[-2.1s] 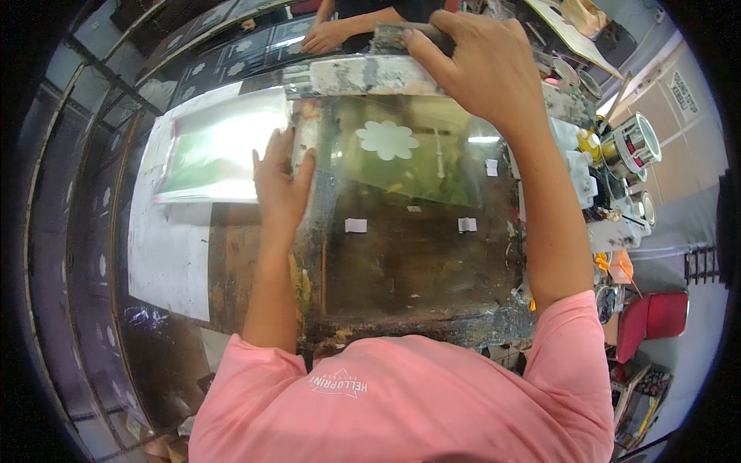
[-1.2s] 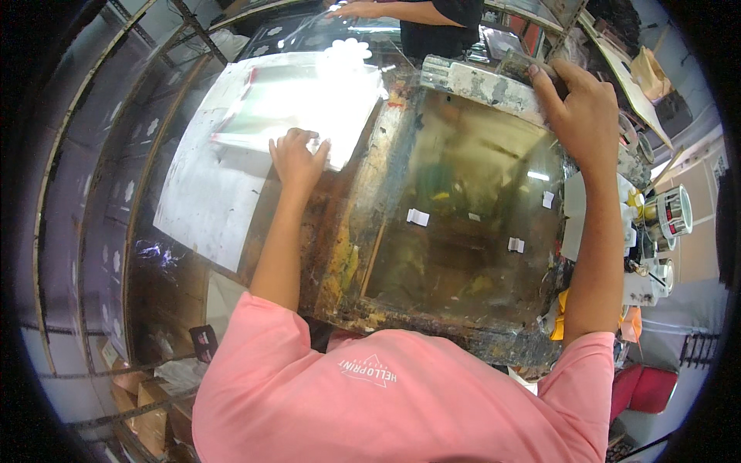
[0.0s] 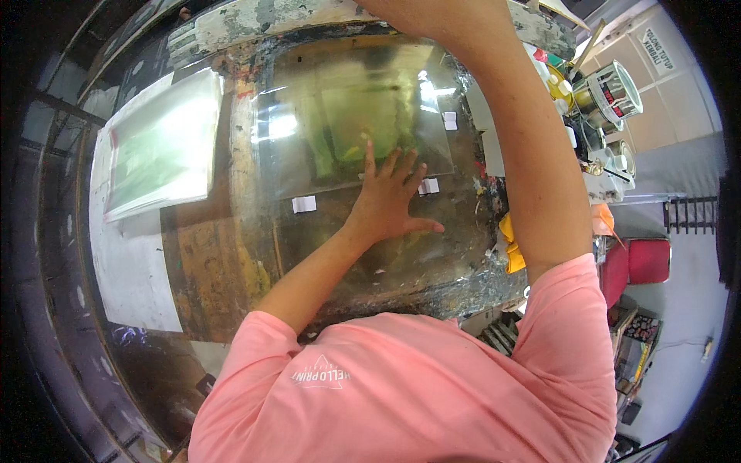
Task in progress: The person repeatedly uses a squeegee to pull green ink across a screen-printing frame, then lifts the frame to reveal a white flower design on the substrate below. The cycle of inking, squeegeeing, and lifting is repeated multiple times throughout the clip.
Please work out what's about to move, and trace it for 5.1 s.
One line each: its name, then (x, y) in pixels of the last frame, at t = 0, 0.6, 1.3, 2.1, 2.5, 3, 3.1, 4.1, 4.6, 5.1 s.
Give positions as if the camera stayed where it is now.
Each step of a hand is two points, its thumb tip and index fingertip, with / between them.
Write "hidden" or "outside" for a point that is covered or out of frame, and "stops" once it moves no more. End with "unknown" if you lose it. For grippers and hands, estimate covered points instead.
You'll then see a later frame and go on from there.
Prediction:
screen-printing frame: (359, 16) (337, 41) (363, 116) (363, 110) (364, 105) (353, 44) (350, 36) (359, 34) (355, 23) (399, 2)
wooden squeegee: hidden hidden (377, 156) (375, 118) (391, 140) (372, 1) outside outside outside outside
clear plastic sheet: (353, 133) (343, 140) hidden hidden hidden (355, 133) (356, 132) (175, 125) (177, 18) hidden
left hand: (439, 231)/(421, 162) (373, 162)/(317, 121) (331, 226)/(286, 186) (331, 221)/(274, 176) (309, 184)/(257, 148) (333, 209)/(277, 177) (336, 191)/(286, 161) (165, 161)/(136, 155) (354, 198)/(342, 166) (544, 168)/(552, 98)
right hand: outside outside (353, 173)/(361, 152) (345, 135)/(357, 117) (359, 149)/(379, 127) outside outside outside outside outside

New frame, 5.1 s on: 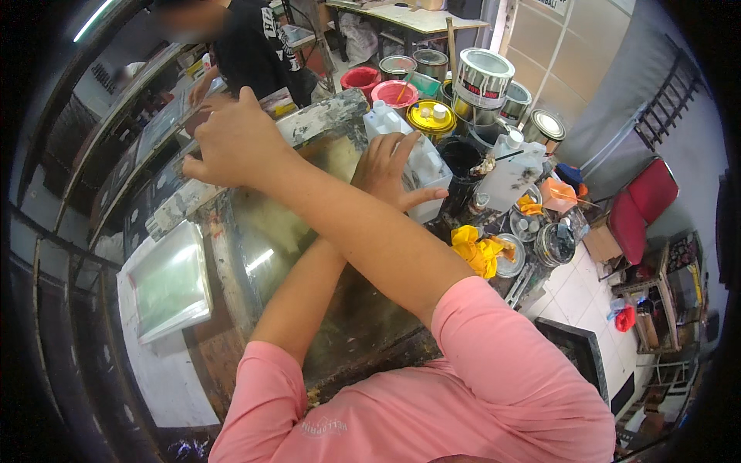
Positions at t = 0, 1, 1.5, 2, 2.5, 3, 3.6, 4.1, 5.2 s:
screen-printing frame: (261, 145) (234, 176) (236, 185) (239, 184) (230, 185) (262, 153) (252, 181) (224, 168) (235, 168)
clear plastic sheet: hidden hidden hidden hidden hidden hidden hidden (165, 291) (290, 232)
yellow rag: (478, 250) (478, 250) (478, 250) (478, 250) (478, 250) (468, 255) (478, 250) (448, 275) (448, 275)
left hand: (441, 196)/(416, 134) (293, 266)/(329, 259) (343, 311)/(312, 273) (344, 305)/(317, 270) (369, 313)/(347, 280) (464, 280)/(459, 258) (469, 274)/(467, 252) (193, 297)/(180, 287) (375, 267)/(334, 228)
right hand: (191, 164)/(220, 147) (195, 144)/(228, 130) (199, 147)/(234, 133) (198, 153)/(228, 133) (189, 160)/(226, 140) (193, 186)/(218, 163) (201, 174)/(231, 154) (200, 147)/(231, 132) (193, 149)/(227, 130)

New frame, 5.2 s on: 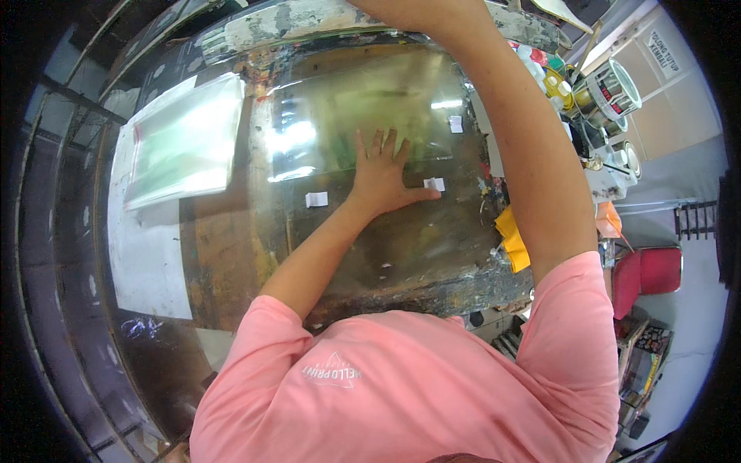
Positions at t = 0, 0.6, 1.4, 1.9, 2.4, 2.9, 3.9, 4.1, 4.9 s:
screen-printing frame: (365, 19) (353, 20) (354, 77) (372, 113) (373, 115) (372, 113) (359, 45) (357, 41) (355, 36)
wooden squeegee: hidden hidden (389, 57) (394, 180) (380, 98) (377, 85) (386, 5) (383, 2) outside
clear plastic sheet: (359, 123) (365, 137) (355, 153) hidden hidden hidden (364, 126) (363, 125) (215, 116)
left hand: (434, 197)/(404, 139) (447, 220)/(416, 160) (302, 136)/(265, 107) (346, 217)/(295, 174) (343, 225)/(299, 183) (343, 220)/(290, 174) (352, 206)/(299, 175) (349, 185)/(305, 160) (174, 140)/(161, 131)
right hand: outside outside (348, 63)/(374, 19) (371, 193)/(383, 178) (356, 110)/(364, 96) (356, 95)/(366, 84) (341, 7)/(374, 2) outside (336, 2)/outside

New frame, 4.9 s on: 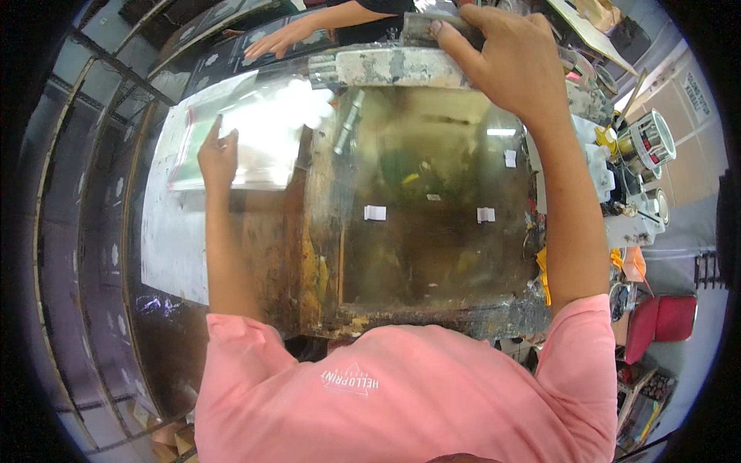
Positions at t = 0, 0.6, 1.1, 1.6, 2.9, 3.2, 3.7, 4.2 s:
screen-printing frame: (446, 67) (444, 72) (458, 75) (454, 66) (439, 137) stops
wooden squeegee: (472, 32) (469, 39) (477, 40) hidden (457, 185) (447, 207) (437, 96) (451, 185)
clear plastic sheet: (292, 116) (290, 55) hidden hidden hidden hidden hidden hidden
clear plastic sheet: hidden (242, 133) (280, 126) (418, 149) hidden hidden hidden hidden
left hand: (234, 131)/(219, 118) (266, 162)/(255, 162) (328, 148)/(318, 148) (481, 240)/(467, 177) (400, 220)/(358, 173) (395, 235)/(354, 191) (395, 236)/(351, 185) (395, 231)/(351, 183)
right hand: (435, 32)/(461, 12) (442, 32)/(474, 41) (439, 31)/(470, 42) (437, 24)/(468, 28) (431, 195)/(442, 177) (426, 221)/(434, 202) (415, 102)/(425, 95) (424, 192)/(440, 174)

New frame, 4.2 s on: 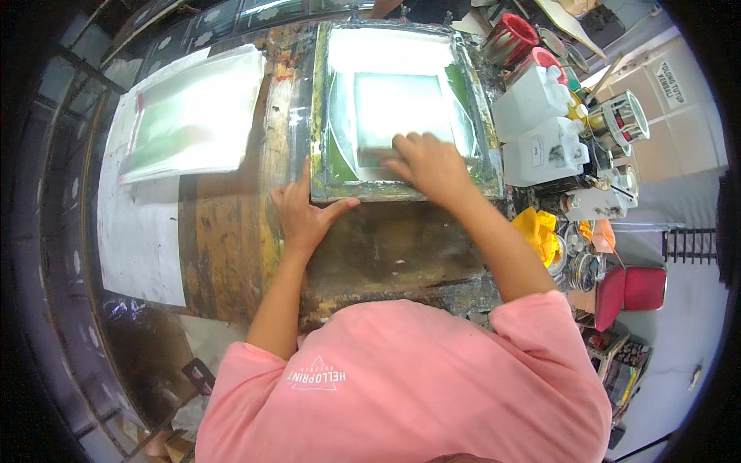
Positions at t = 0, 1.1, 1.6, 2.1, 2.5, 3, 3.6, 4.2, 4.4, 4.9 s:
screen-printing frame: (399, 109) (420, 42) (423, 38) (408, 39) (414, 39) (425, 38) (421, 32) (418, 33) (407, 32) (404, 105)
wooden squeegee: (415, 156) (442, 13) outside (435, 2) (434, 4) outside hidden hidden hidden (423, 152)
clear plastic sheet: hidden (389, 126) (304, 108) (212, 94) (212, 94) (212, 94) hidden hidden hidden hidden
clear plastic sheet: hidden hidden hidden hidden (188, 118) (215, 109) (381, 123) (392, 132) stops
left hand: (357, 207)/(307, 159) (359, 153)/(323, 127) (216, 129)/(201, 108) (162, 131)/(140, 127) (220, 137)/(199, 125) (248, 116)/(244, 121) (449, 207)/(426, 143) (448, 215)/(430, 157) (448, 199)/(429, 143) (356, 179)/(322, 138)
right hand: (386, 164)/(402, 146) outside outside/(442, 5) (414, 1)/outside (411, 1)/outside outside/(444, 6) outside outside/(442, 3) outside (394, 159)/(406, 135)

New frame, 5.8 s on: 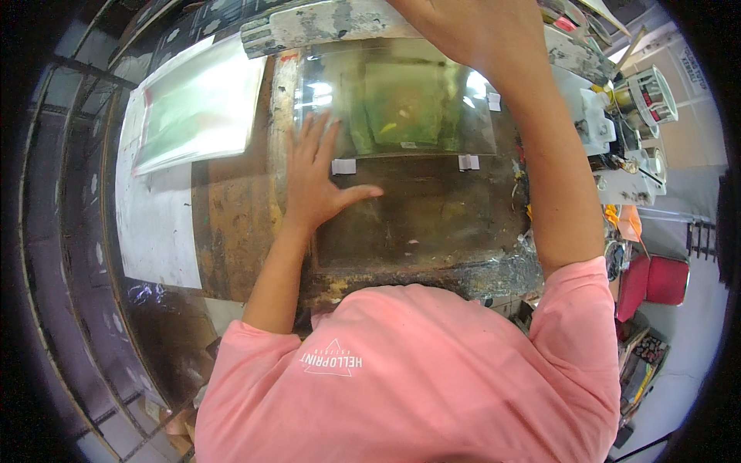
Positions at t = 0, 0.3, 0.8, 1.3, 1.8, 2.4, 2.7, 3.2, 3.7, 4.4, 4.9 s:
screen-printing frame: (405, 21) outside outside (409, 75) (410, 83) (408, 81) (411, 81) (418, 30) outside (401, 6) (413, 15)
wooden squeegee: hidden hidden hidden (433, 112) (422, 122) (409, 45) (433, 136) (448, 10) outside outside outside
clear plastic sheet: (396, 106) (401, 106) (400, 105) hidden hidden hidden hidden (402, 108) (406, 99) (258, 84) (167, 116)
left hand: (380, 194)/(342, 120) (467, 193)/(456, 122) (471, 198)/(460, 131) (364, 159)/(318, 117) (367, 193)/(327, 150) (368, 190)/(315, 139) (367, 183)/(314, 137) (347, 114)/(282, 76) (371, 155)/(324, 121) (182, 101)/(165, 87) unknown
right hand: outside outside outside (403, 117)/(415, 100) (398, 138)/(407, 118) (384, 53)/(399, 45) (402, 145)/(423, 127) (395, 6)/outside outside outside outside

